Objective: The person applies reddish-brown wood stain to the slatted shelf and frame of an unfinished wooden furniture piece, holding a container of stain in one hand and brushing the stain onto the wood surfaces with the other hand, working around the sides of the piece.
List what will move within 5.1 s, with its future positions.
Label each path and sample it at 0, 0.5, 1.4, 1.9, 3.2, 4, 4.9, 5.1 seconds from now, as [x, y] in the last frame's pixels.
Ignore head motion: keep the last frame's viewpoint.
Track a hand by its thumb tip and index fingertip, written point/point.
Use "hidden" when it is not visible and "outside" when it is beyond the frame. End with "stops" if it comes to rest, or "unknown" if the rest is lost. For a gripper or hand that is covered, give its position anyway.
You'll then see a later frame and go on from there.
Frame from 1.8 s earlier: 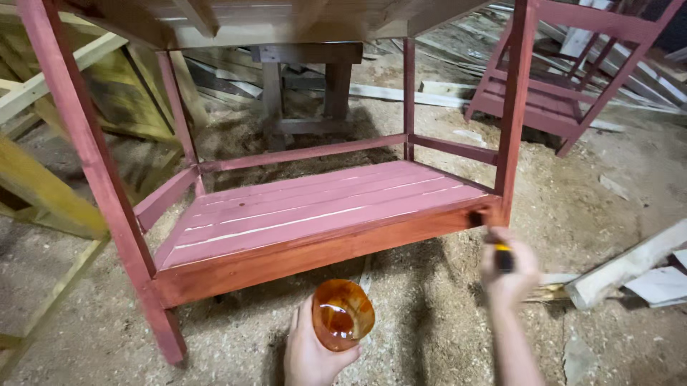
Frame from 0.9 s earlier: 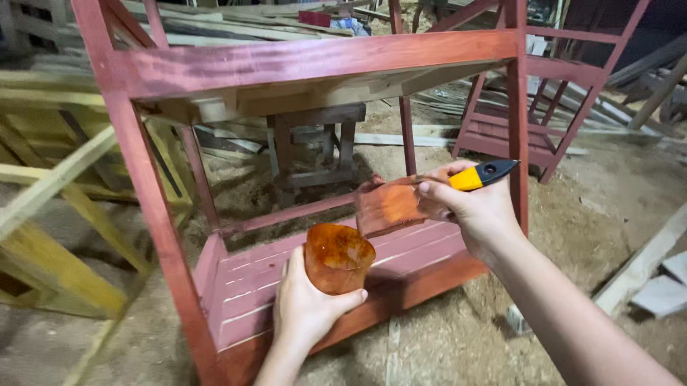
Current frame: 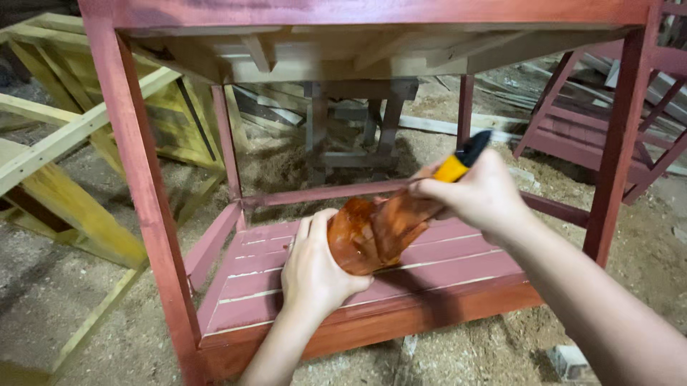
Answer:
orange-stained plastic cup: [359, 237] [347, 228] [343, 229] [337, 240] [362, 232] [360, 222] [407, 239] [410, 242]
paintbrush with yellow and black handle: [427, 195] [448, 239] [438, 267] [449, 273] [494, 234] [553, 221] [567, 237] [572, 237]
left hand: [368, 276]/[337, 213] [357, 267]/[321, 212] [358, 267]/[317, 207] [351, 282]/[310, 218] [374, 272]/[337, 210] [375, 260]/[336, 200] [417, 282]/[380, 217] [421, 286]/[382, 220]
right hand: [418, 187]/[421, 186] [451, 226]/[458, 227] [450, 276]/[438, 270] [462, 284]/[451, 273] [495, 242]/[484, 228] [542, 230]/[544, 216] [569, 246]/[573, 235] [568, 245]/[571, 232]

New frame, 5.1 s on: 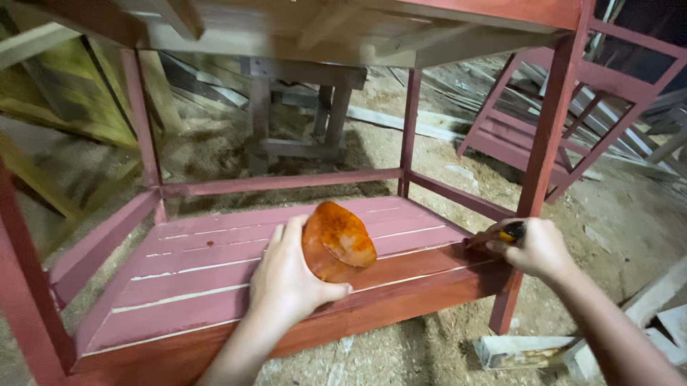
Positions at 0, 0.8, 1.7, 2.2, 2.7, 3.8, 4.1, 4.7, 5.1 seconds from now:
orange-stained plastic cup: [337, 242] [227, 242] [94, 271] [85, 271] outside outside outside outside outside
paintbrush with yellow and black handle: [495, 237] [427, 244] [272, 251] [355, 233] [160, 256] [137, 263] [189, 246] [262, 242] [260, 247]
left hand: [345, 291]/[309, 218] [251, 291]/[196, 228] [141, 314]/[54, 253] [139, 317]/[56, 253] [68, 310]/outside [13, 331]/outside outside [66, 321]/outside [53, 311]/outside
right hand: [491, 244]/[494, 232] [413, 250]/[421, 243] [272, 240]/[275, 241] [345, 224]/[350, 223] [145, 252]/[171, 247] [120, 267]/[131, 264] [178, 249]/[191, 238] [263, 251]/[268, 240] [264, 248]/[270, 236]

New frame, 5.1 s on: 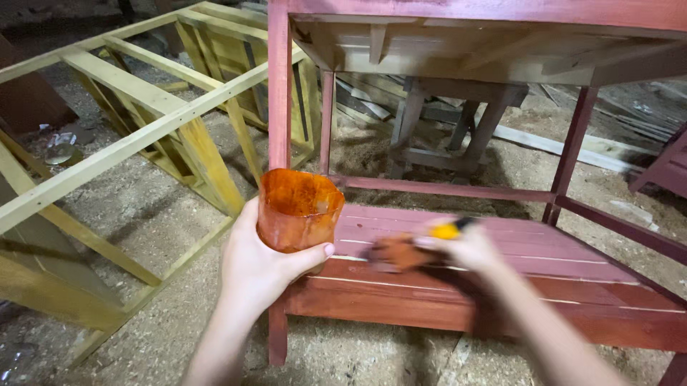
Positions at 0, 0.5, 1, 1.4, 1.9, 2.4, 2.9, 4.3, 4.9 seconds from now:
orange-stained plastic cup: [298, 210] [305, 211] [299, 208] [312, 209] [304, 209] [352, 215] [376, 217] [409, 235] [420, 236]
paintbrush with yellow and black handle: [419, 243] [497, 251] [361, 242] [518, 249] [344, 233] [570, 265] [509, 296] outside [672, 271]
left hand: [330, 247]/[289, 193] [335, 246]/[297, 198] [327, 246]/[288, 197] [338, 248]/[299, 203] [334, 249]/[296, 195] [377, 257]/[333, 195] [402, 259]/[363, 203] [433, 282]/[403, 219] [446, 278]/[406, 212]
right hand: [423, 244]/[427, 236] [494, 253]/[492, 242] [356, 253]/[356, 244] [518, 252]/[519, 243] [335, 245]/[333, 233] [563, 274]/[560, 262] [518, 311]/[508, 301] outside [663, 278]/[666, 264]

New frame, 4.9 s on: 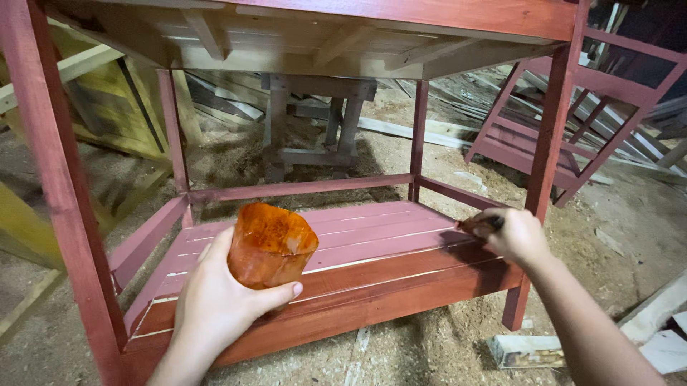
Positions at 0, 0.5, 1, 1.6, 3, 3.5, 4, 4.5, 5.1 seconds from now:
orange-stained plastic cup: [270, 246] [303, 240] [321, 237] [314, 225] [259, 217] [264, 220] [266, 224] [281, 229] [322, 225]
paintbrush with yellow and black handle: [481, 224] [428, 236] [383, 218] [382, 211] [408, 230] [319, 232] [384, 238] [449, 224] [438, 228]
left hand: [302, 284]/[254, 223] [331, 281]/[285, 217] [336, 282]/[301, 211] [320, 266]/[293, 205] [278, 259]/[229, 198] [281, 263]/[233, 201] [286, 268]/[237, 204] [299, 272]/[256, 209] [338, 267]/[296, 202]
right hand: [476, 231]/[477, 220] [421, 234]/[422, 228] [377, 222]/[378, 209] [372, 209]/[375, 201] [409, 235]/[405, 224] [319, 244]/[318, 235] [385, 249]/[382, 242] [444, 234]/[446, 227] [435, 237]/[432, 229]

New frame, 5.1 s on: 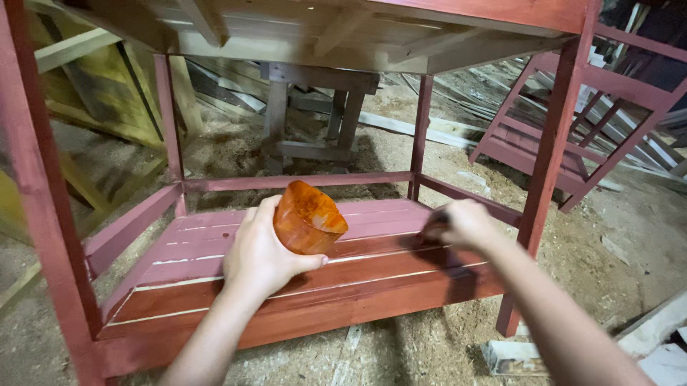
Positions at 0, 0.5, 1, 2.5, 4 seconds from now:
orange-stained plastic cup: [308, 219] [318, 208] [345, 216] [310, 217] [148, 256]
paintbrush with yellow and black handle: [432, 228] [455, 229] [461, 219] [481, 215] [257, 246]
left hand: [322, 263]/[283, 195] [333, 251]/[291, 188] [357, 259]/[316, 192] [324, 259]/[281, 195] [187, 294]/[113, 245]
right hand: [429, 237]/[426, 229] [450, 237]/[447, 229] [452, 226]/[453, 218] [478, 216]/[478, 212] [251, 259]/[249, 249]

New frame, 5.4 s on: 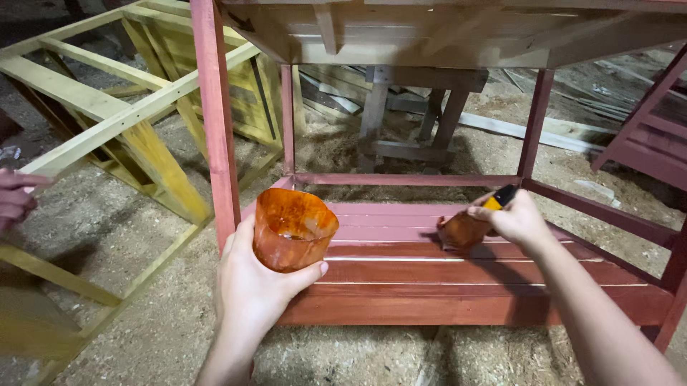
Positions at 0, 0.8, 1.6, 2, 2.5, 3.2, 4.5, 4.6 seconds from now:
orange-stained plastic cup: [293, 229] [297, 229] [332, 225] [330, 222] [322, 210] [281, 188] [259, 192] [258, 193]
paintbrush with yellow and black handle: [478, 218] [433, 222] [386, 198] [380, 196] [420, 177] [360, 214] [326, 199] [323, 198]
left hand: [324, 266]/[268, 206] [326, 267]/[272, 209] [349, 266]/[307, 204] [344, 263]/[304, 200] [339, 248]/[293, 199] [310, 224]/[255, 174] [290, 230]/[238, 180] [290, 229]/[237, 181]
right hand: [466, 212]/[467, 208] [428, 222]/[432, 217] [380, 195]/[381, 189] [369, 195]/[369, 190] [421, 165]/[419, 163] [360, 201]/[365, 208] [293, 194]/[305, 200] [311, 198]/[324, 205]

